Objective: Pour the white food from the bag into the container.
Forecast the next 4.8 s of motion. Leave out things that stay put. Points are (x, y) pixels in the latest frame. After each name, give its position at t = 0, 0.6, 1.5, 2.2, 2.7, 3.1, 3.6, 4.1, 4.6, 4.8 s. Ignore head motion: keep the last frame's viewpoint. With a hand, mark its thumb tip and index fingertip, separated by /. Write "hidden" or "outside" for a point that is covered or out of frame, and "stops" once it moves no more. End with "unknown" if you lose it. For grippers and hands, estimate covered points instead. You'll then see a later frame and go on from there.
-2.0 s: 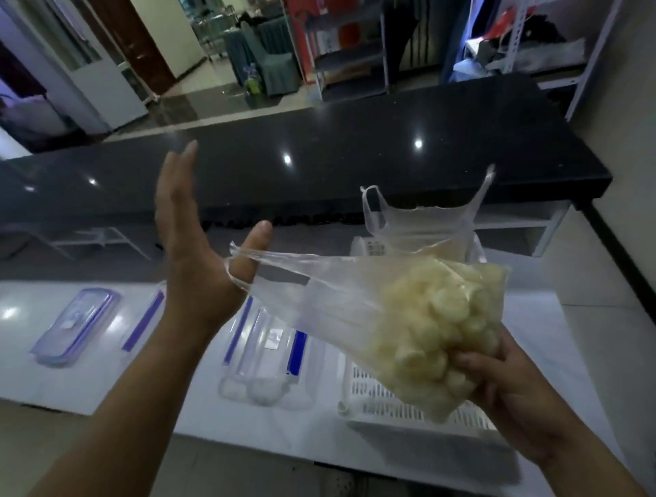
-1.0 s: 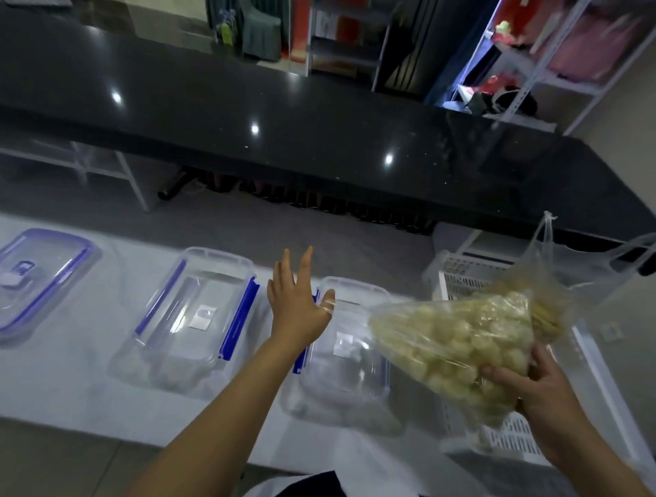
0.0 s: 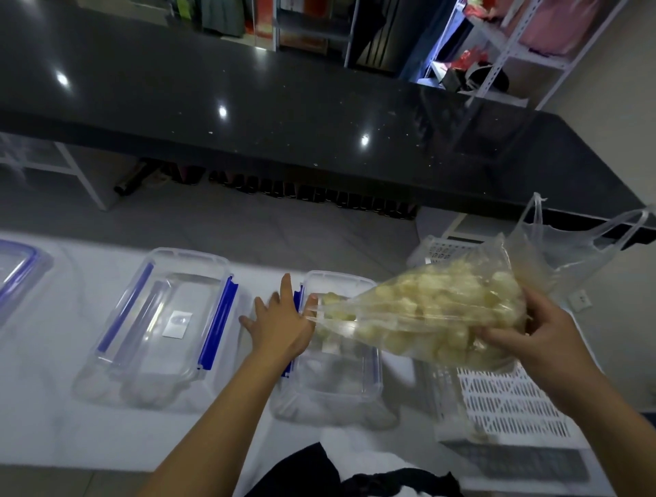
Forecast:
clear plastic bag for white food: (425, 313) (424, 312) (407, 310) (383, 315) (371, 317) (362, 313) (363, 306) (377, 307) (366, 298) (371, 264)
white food chunks: (441, 316) (429, 316) (375, 334) (355, 335) (348, 339) (347, 340) (341, 347) stops
left hand: (315, 295)/(284, 274) (313, 296)/(285, 275) (313, 305)/(290, 275) (380, 256)/(380, 245) (357, 248)/(357, 246) (332, 234)/(335, 232) (320, 231)/(325, 220) (359, 323)/(361, 279) (339, 281)/(350, 282) (344, 250)/(355, 247)
right hand: (483, 339)/(486, 283) (472, 333)/(484, 281) (451, 323)/(453, 287) (401, 316)/(399, 277) (416, 335)/(418, 307) (430, 301)/(419, 294) (442, 293)/(441, 283) (400, 339)/(401, 329) (394, 320)/(392, 316) (396, 291)/(392, 286)

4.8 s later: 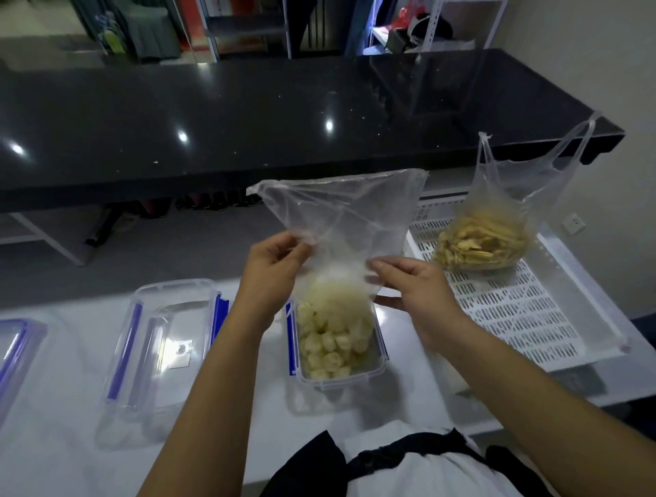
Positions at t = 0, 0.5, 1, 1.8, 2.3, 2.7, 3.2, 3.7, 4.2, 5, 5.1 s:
clear plastic bag for white food: (340, 246) (334, 216) (341, 180) (426, 215) (566, 327) (519, 328) (531, 326) stops
single white food chunk: hidden hidden hidden (438, 367) (438, 367) (438, 367) (438, 367) (438, 367) (438, 367) (416, 347) (413, 345)
left hand: (312, 240)/(321, 234) (292, 220)/(301, 219) (293, 188)/(306, 187) (378, 230)/(388, 236) (522, 284)/(515, 274) (526, 344)/(495, 303) (473, 348)/(433, 298) (332, 430)/(280, 381) (319, 456)/(288, 397) stops
right hand: (373, 265)/(367, 261) (379, 250)/(375, 246) (396, 209)/(391, 209) (496, 243)/(490, 254) (602, 300)/(612, 303) (528, 336)/(514, 306) (558, 329)/(515, 294) (385, 429)/(380, 372) (393, 425)/(391, 378) (427, 362)/(421, 357) (411, 351)/(405, 340)

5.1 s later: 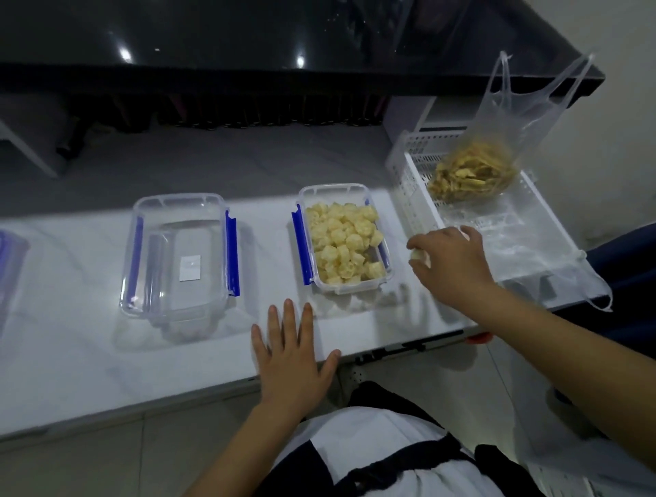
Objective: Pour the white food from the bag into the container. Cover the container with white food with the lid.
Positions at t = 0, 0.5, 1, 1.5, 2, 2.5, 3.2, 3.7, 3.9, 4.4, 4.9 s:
white food chunks: (344, 243) (344, 243) (352, 266) (355, 256) (350, 234) (341, 241) stops
clear container with blue latches: (342, 240) (342, 240) (350, 262) (352, 252) (348, 232) (338, 239) stops
clear lid with blue rim: (7, 268) (7, 268) (7, 268) (7, 268) (7, 268) (7, 268) (7, 268) (7, 268) (7, 268) outside outside
left hand: (336, 347)/(303, 302) (318, 268)/(304, 250) (328, 219)/(330, 239) (321, 215)/(331, 232) (319, 207)/(330, 218) (314, 215)/(320, 217) (327, 217)/(291, 196) (226, 363)/(139, 360) (89, 354)/outside (7, 313)/outside (35, 275)/outside
right hand: (418, 259)/(412, 251) (392, 242)/(392, 231) (393, 218)/(382, 239) (395, 206)/(386, 223) (388, 197)/(385, 206) (376, 205)/(367, 215) (370, 222)/(363, 183) (276, 308)/(250, 258) (213, 317)/(191, 265) (97, 328)/(114, 281) (67, 246)/(102, 221)

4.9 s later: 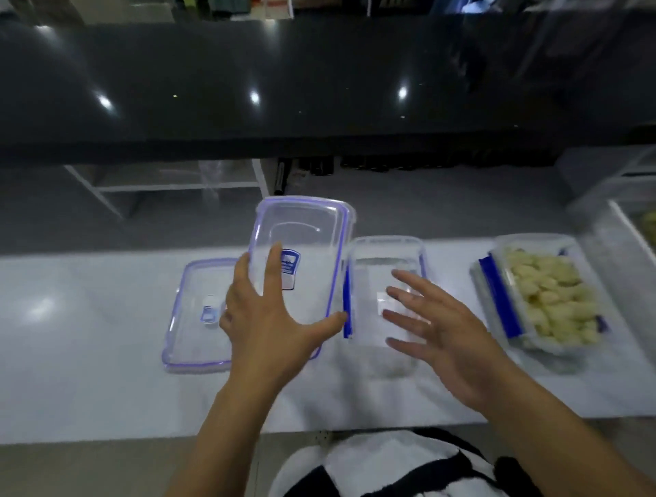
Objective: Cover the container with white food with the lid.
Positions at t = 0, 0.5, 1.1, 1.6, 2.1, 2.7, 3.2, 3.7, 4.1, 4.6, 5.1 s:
white food chunks: (554, 297) (554, 297) (554, 297) (554, 297) (554, 297) (545, 304) (551, 302) (552, 297) (591, 285) (583, 287) (589, 275)
clear container with blue latches: (545, 294) (545, 294) (545, 294) (545, 294) (545, 294) (529, 304) (527, 303) (522, 299) (548, 286) (540, 288) (535, 273)
clear lid with blue rim: (295, 272) (578, 303) (544, 288) (531, 284) (525, 286) (518, 298) (518, 298) (515, 292) (541, 278) (537, 280) (530, 271)
left hand: (349, 315)/(280, 241) (593, 333)/(528, 257) (547, 299)/(533, 268) (533, 288)/(518, 266) (524, 290)/(502, 270) (515, 303)/(496, 278) (517, 303)/(494, 273) (524, 298)/(495, 268) (550, 281)/(518, 255) (555, 288)/(525, 258) (590, 308)/(572, 267)
right hand: (397, 298)/(392, 272) (652, 306)/(639, 260) (569, 289)/(585, 249) (548, 283)/(561, 247) (548, 282)/(558, 245) (582, 297)/(587, 266) (588, 302)/(579, 282) (592, 295)/(579, 287) (621, 285)/(638, 265) (620, 294)/(611, 260) (607, 321)/(604, 275)

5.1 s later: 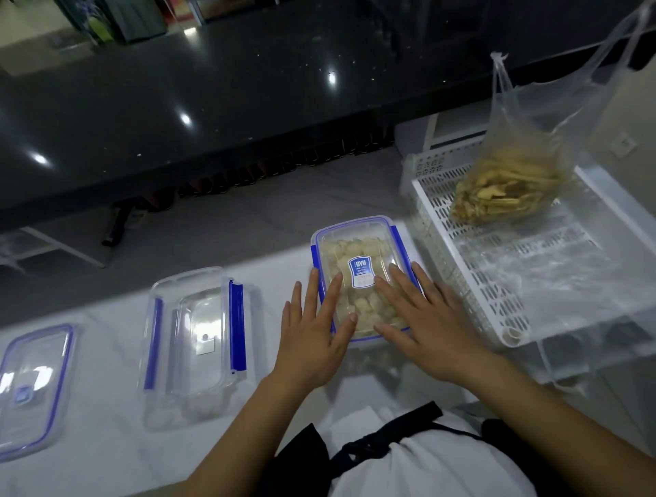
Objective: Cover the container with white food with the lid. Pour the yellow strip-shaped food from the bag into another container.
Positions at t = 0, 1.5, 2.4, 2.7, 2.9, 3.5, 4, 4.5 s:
clear plastic bag for yellow strips: (518, 164) (518, 164) (524, 168) (538, 161) (606, 110) (448, 174) (339, 204) (291, 260)
yellow food strips: (505, 187) (505, 187) (510, 188) (518, 185) (566, 148) (448, 205) (368, 208) (318, 251)
left hand: (355, 314)/(336, 273) (482, 101)/(485, 11) (619, 35)/outside outside outside outside (126, 101)/outside (132, 288)/(110, 261)
right hand: (378, 322)/(379, 271) (610, 65)/(633, 55) outside/(652, 40) outside outside (501, 200)/(485, 179) (356, 224)/(394, 172) (266, 283)/(265, 217)

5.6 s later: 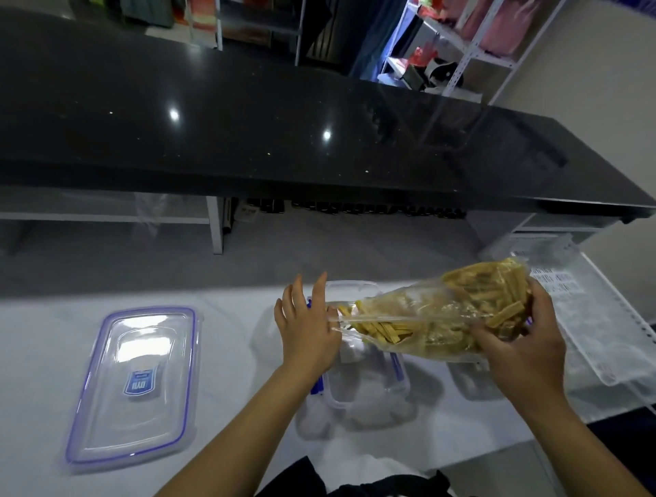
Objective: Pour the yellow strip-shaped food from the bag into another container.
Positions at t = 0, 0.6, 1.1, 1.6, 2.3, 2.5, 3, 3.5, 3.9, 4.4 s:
clear plastic bag for yellow strips: (446, 313) (448, 306) (437, 302) (418, 302) (415, 286) (401, 291) (389, 319) (382, 318) (382, 316) (376, 305)
yellow food strips: (461, 310) (463, 304) (445, 302) (416, 309) (392, 322) (381, 335) (379, 346) (377, 342) (375, 345) (372, 348)
left hand: (328, 306)/(320, 271) (335, 294)/(331, 264) (344, 312)/(343, 291) (336, 315)/(345, 301) (387, 328)/(363, 254) (421, 290)/(396, 228) (379, 286)/(387, 268) (369, 287)/(380, 257) (363, 272)/(364, 260) (367, 269)/(361, 247)
right hand: (466, 324)/(511, 276) (476, 314)/(510, 262) (459, 300)/(488, 246) (462, 282)/(471, 231) (442, 261)/(439, 211) (413, 273)/(410, 223) (397, 310)/(397, 256) (410, 295)/(401, 291) (422, 275)/(426, 277) (415, 272)/(411, 273)

